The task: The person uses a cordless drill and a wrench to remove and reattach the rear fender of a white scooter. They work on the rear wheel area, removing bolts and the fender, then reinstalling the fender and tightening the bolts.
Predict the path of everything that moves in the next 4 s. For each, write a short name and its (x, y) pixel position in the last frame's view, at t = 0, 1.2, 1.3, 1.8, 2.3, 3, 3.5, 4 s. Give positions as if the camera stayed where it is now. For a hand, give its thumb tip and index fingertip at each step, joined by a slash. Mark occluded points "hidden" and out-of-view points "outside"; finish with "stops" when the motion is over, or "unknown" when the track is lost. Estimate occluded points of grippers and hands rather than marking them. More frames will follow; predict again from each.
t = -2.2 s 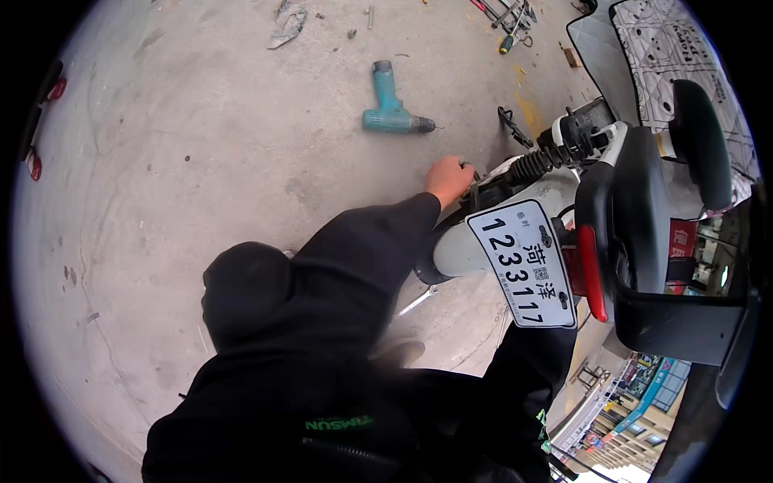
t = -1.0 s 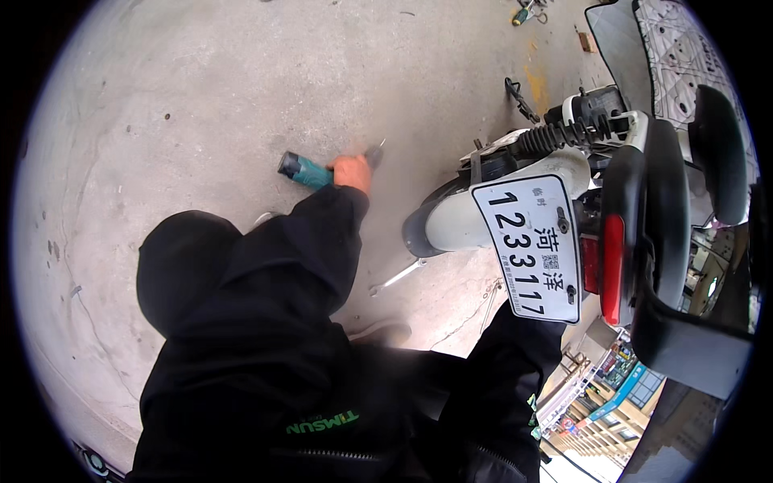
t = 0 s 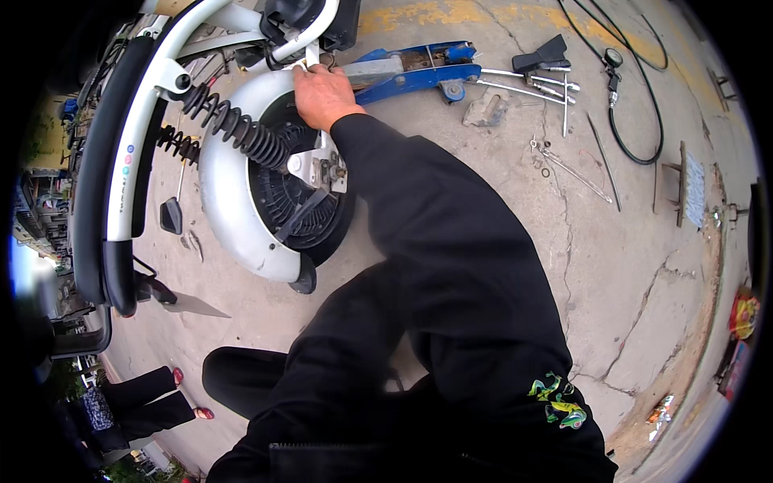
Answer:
teal cordless drill: hidden (452, 196) (452, 196) (452, 196) (452, 196) (452, 196) (457, 208) (475, 37)
white scooter rear fender: (221, 181) (225, 158) (222, 156) (208, 161) (204, 150) (216, 179) stops
small metal screw: hidden hidden hidden (496, 143) (422, 109) hidden hidden hidden
left hand: (456, 236)/(445, 230) (275, 96)/(269, 83) (273, 100)/(271, 85) (261, 102)/(262, 88) (286, 88)/(284, 62) (340, 107)/(335, 101) (290, 154)/(292, 138) (293, 92)/(299, 87)
right hand: (307, 93)/(303, 71) (426, 142)/(438, 130) (483, 162)/(496, 157) (487, 143)/(497, 143) (421, 109)/(423, 111) (415, 240)/(424, 253) (440, 227)/(445, 230) (447, 56)/(444, 43)

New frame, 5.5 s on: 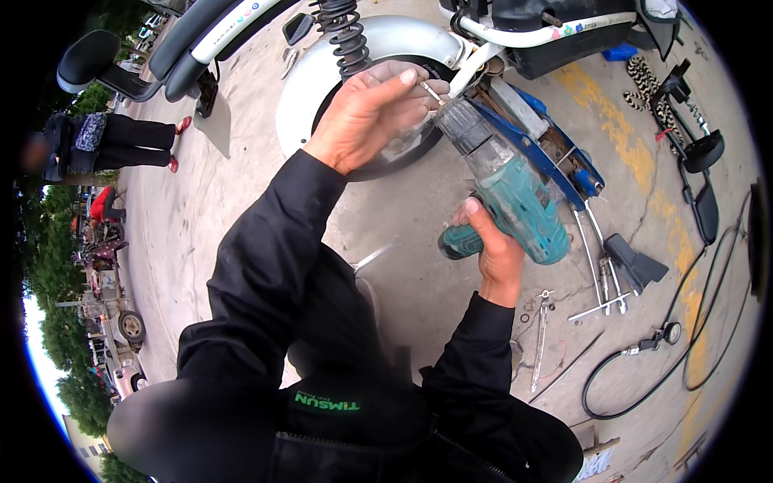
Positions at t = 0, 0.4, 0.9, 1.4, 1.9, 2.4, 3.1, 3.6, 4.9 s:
teal cordless drill: (512, 199) (496, 194) (517, 192) (529, 188) (518, 182) (502, 144) (502, 134) (509, 112) (503, 129)
white scooter rear fender: (308, 75) (308, 75) (351, 36) (355, 31) (354, 32) (350, 34) (351, 36) (345, 38) (350, 46)
small metal screw: (423, 83) (441, 91) (475, 92) (493, 92) (474, 89) (452, 71) (451, 64) hidden hidden
left hand: (407, 71)/(425, 73) (426, 81)/(440, 85) (430, 64)/(423, 68) (425, 51)/(417, 55) (429, 52)/(422, 55) (429, 54)/(426, 60) (433, 57)/(429, 60) (435, 57)/(434, 66) (442, 57)/(445, 69)
right hand: (469, 202)/(475, 191) (463, 199)/(463, 186) (494, 190)/(490, 179) (503, 190)/(498, 178) (490, 184)/(484, 173) (471, 146)/(468, 143) (474, 137)/(475, 137) (487, 120)/(492, 122) (509, 132)/(515, 122)

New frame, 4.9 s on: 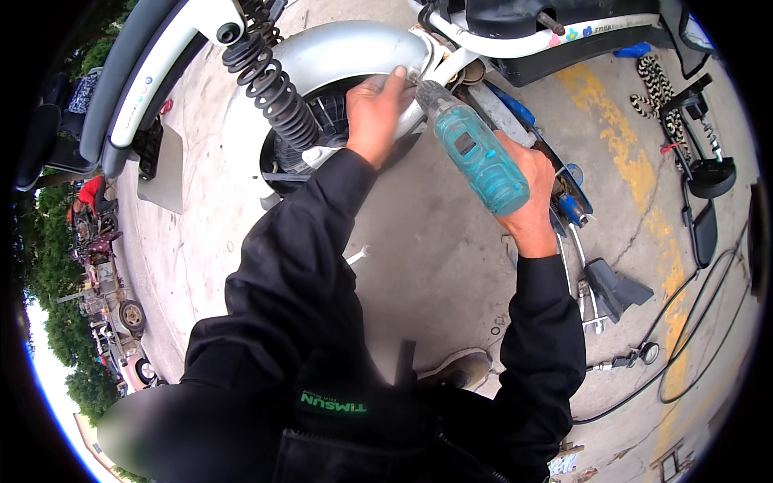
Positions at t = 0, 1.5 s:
teal cordless drill: (476, 155) (429, 287)
white scooter rear fender: (290, 66) (249, 103)
left hand: (404, 67)/(410, 78) (295, 157)/(301, 151)
right hand: (480, 165)/(489, 152) (454, 291)/(442, 270)

